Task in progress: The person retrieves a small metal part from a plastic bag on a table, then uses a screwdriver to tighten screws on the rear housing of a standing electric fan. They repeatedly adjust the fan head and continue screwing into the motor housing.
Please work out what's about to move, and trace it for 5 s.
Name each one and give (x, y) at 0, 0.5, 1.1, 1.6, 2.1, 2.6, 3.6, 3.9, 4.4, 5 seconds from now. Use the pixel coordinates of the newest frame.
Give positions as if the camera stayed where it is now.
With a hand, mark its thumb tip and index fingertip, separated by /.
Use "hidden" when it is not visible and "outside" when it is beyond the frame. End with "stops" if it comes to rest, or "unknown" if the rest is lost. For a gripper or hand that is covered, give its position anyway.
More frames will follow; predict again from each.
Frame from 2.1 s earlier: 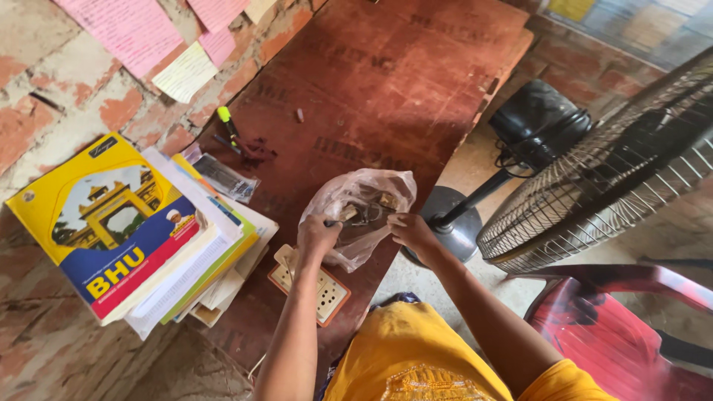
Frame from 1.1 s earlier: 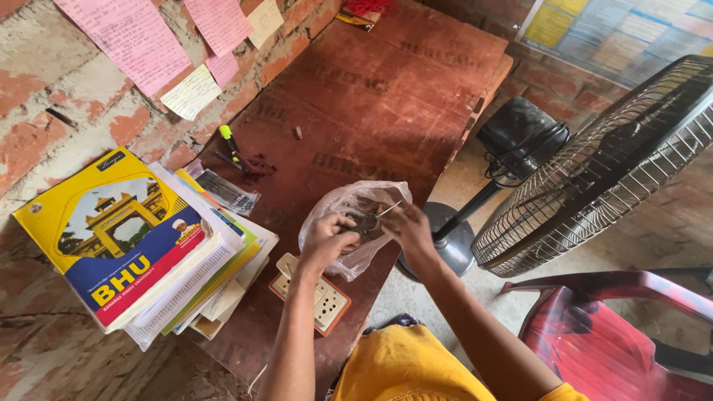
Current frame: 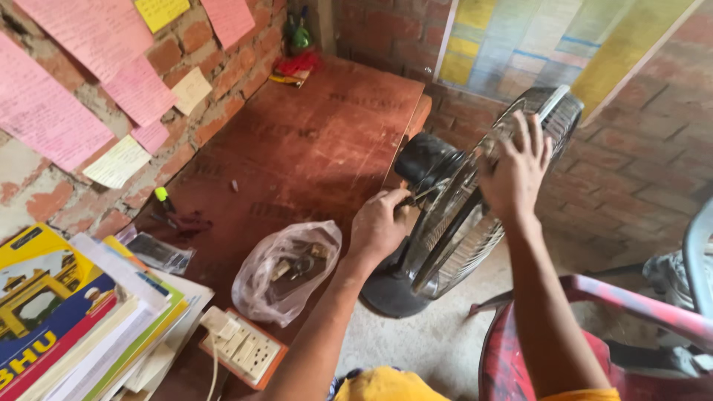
black pedestal fan: (474, 195) (494, 201) (500, 204) (483, 201) (472, 196) (474, 197) (471, 193) (474, 192) (470, 194) (484, 197)
black-handled screwdriver: (417, 196) (441, 195) (449, 192) (431, 192) (433, 186) (432, 187) (415, 192) (413, 194) (431, 180) (442, 194)
left hand: (406, 207)/(409, 194) (426, 201)/(429, 201) (431, 193)/(433, 198) (417, 191)/(420, 192) (419, 181)/(419, 187) (416, 186)/(417, 192) (407, 202)/(407, 192) (408, 202)/(409, 193) (426, 187)/(431, 173) (446, 198)/(443, 194)
right hand: (480, 151)/(491, 129) (499, 163)/(496, 150) (495, 170)/(500, 151) (489, 169)/(512, 134) (481, 165)/(505, 129) (485, 163)/(531, 133) (488, 165)/(531, 133) (490, 164)/(534, 133) (487, 166)/(530, 135) (516, 174)/(553, 139)

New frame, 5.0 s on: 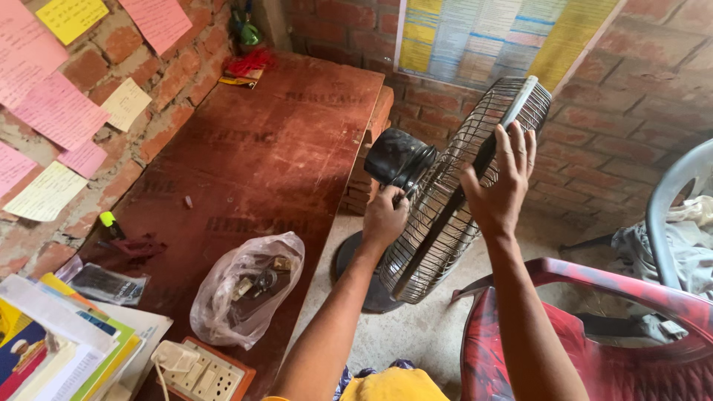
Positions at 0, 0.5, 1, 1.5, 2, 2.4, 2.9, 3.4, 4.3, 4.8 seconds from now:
black pedestal fan: (446, 192) (454, 215) (459, 214) (456, 215) (477, 215) (489, 218) (486, 229) (480, 232) (550, 229) (589, 227)
black-handled screwdriver: (403, 194) (413, 204) (368, 179) (374, 186) (385, 189) (383, 193) (389, 202) (387, 201) (456, 194) (489, 202)
left hand: (407, 197)/(404, 193) (415, 213)/(408, 207) (381, 187)/(363, 185) (384, 192)/(371, 190) (395, 196)/(381, 193) (394, 201)/(379, 201) (399, 209)/(386, 206) (393, 211)/(381, 205) (461, 206)/(448, 199) (495, 213)/(487, 202)
right hand: (470, 167)/(501, 127) (499, 216)/(513, 165) (505, 216)/(505, 172) (480, 185)/(509, 173) (513, 174)/(532, 136) (530, 175)/(546, 142) (551, 182)/(549, 154) (539, 189)/(537, 160) (659, 185)/(680, 152) (690, 189)/(705, 163)

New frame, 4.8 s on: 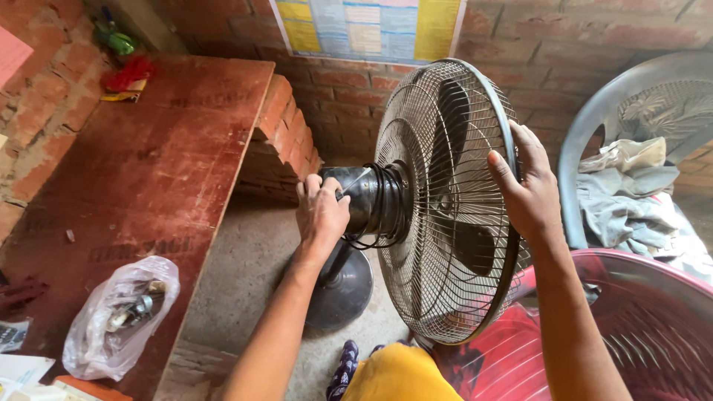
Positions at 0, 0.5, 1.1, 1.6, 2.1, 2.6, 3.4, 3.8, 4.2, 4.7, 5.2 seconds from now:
black pedestal fan: (423, 206) (430, 202) (434, 204) (433, 199) (436, 202) (436, 204) (418, 206) (415, 207) (411, 208) (411, 207) (396, 211)
black-handled screwdriver: (342, 190) (350, 196) (363, 187) (365, 179) (370, 182) (361, 179) (348, 176) (347, 179) (346, 181) (346, 184) hidden
left hand: (349, 201)/(339, 191) (347, 202)/(349, 193) (350, 182)/(359, 179) (355, 172)/(365, 172) (359, 172)/(366, 173) (366, 173)/(369, 179) (338, 171)/(344, 165) (339, 175)/(343, 177) (340, 174)/(343, 177) (332, 171)/(327, 168) (314, 181)/(318, 183)
right hand: (492, 157)/(511, 124) (499, 158)/(515, 127) (501, 159)/(517, 129) (502, 157)/(519, 127) (504, 157)/(522, 128) (498, 161)/(518, 130) (472, 168)/(493, 136) (471, 169)/(493, 135) (463, 166)/(485, 134) (472, 169)/(491, 135) (441, 175)/(461, 139)

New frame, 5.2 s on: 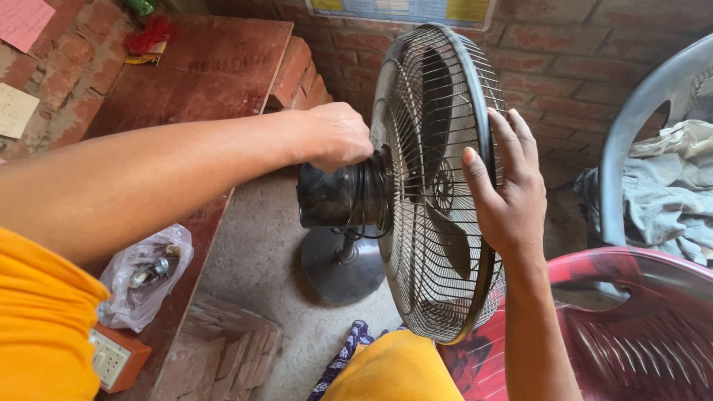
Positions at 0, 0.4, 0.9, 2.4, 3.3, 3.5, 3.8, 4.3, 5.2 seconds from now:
black pedestal fan: (412, 192) (404, 193) (400, 191) (372, 192) (319, 194) (307, 196) (290, 199) (269, 205) (225, 219)
left hand: (329, 154)/(333, 156) (329, 150)/(327, 146) (320, 153)/(315, 156) (294, 162)/(298, 166) (256, 163)/(260, 167) (253, 166)/(255, 170) (235, 171)/(240, 169) (222, 172)/(230, 162) (220, 131)/(222, 140)
right hand: (466, 153)/(493, 113) (455, 152)/(483, 112) (456, 150)/(483, 111) (417, 152)/(442, 111) (347, 153)/(373, 108) (331, 152)/(356, 108) (307, 155)/(331, 110) (274, 152)/(297, 106) (235, 180)/(219, 126)

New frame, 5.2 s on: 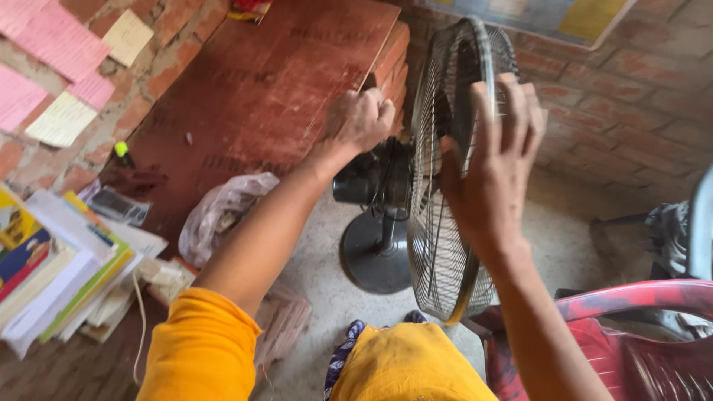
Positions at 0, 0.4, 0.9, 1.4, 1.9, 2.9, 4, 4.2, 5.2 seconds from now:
black pedestal fan: (437, 178) (406, 171) (400, 175) (408, 171) (394, 171) (401, 164) (414, 171) (415, 167) (388, 160)
black-handled screwdriver: hidden hidden hidden hidden (359, 121) (340, 145) (337, 136) stops
left hand: (387, 99)/(378, 109) (394, 85)/(386, 90) (389, 67)/(408, 60) (399, 76)/(408, 85) (339, 134)/(339, 138) (340, 159)/(342, 169) (338, 160)/(335, 168) (342, 160)/(336, 166) (334, 164)/(333, 156)
right hand: (450, 143)/(480, 87) (379, 141)/(369, 121) (351, 129)/(354, 109) (365, 132)/(366, 114) (353, 130)/(365, 124) (319, 147)/(320, 133) (313, 141)/(320, 132) (312, 140)/(319, 130) (319, 136)/(322, 130)

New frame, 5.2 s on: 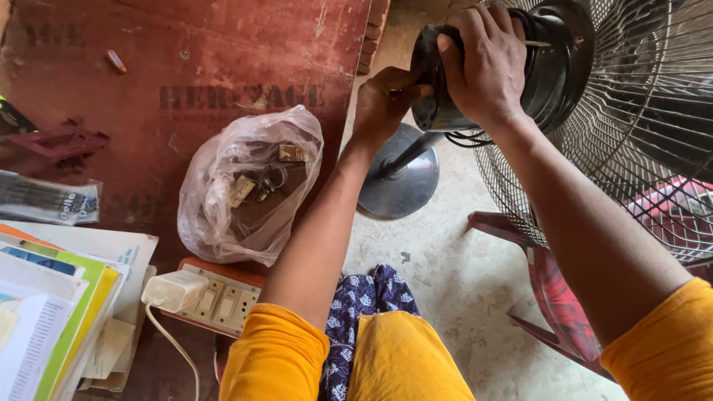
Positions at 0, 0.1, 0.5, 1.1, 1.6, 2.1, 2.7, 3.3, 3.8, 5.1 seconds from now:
black pedestal fan: (579, 84) (579, 84) (577, 79) (569, 70) (568, 74) (555, 70) (546, 63) (551, 61) (568, 69) (586, 93)
black-handled screwdriver: (501, 41) (505, 41) (503, 40) (498, 37) (501, 42) (491, 39) (491, 31) (491, 37) (488, 43) (482, 42)
left hand: (425, 91)/(420, 76) (428, 86)/(421, 81) (424, 78)/(422, 92) (425, 60)/(432, 67) (433, 73)/(433, 80) (439, 74)/(435, 80) (418, 78)/(417, 70) (423, 83)/(427, 79) (427, 73)/(418, 79) (396, 62)/(407, 89)
right hand: (449, 44)/(454, 33) (448, 42)/(454, 33) (450, 43)/(454, 33) (451, 40)/(458, 33) (458, 42)/(460, 37) (447, 36)/(456, 36) (454, 28)/(458, 30) (448, 40)/(448, 34) (438, 42)/(444, 33) (444, 44)/(445, 14)

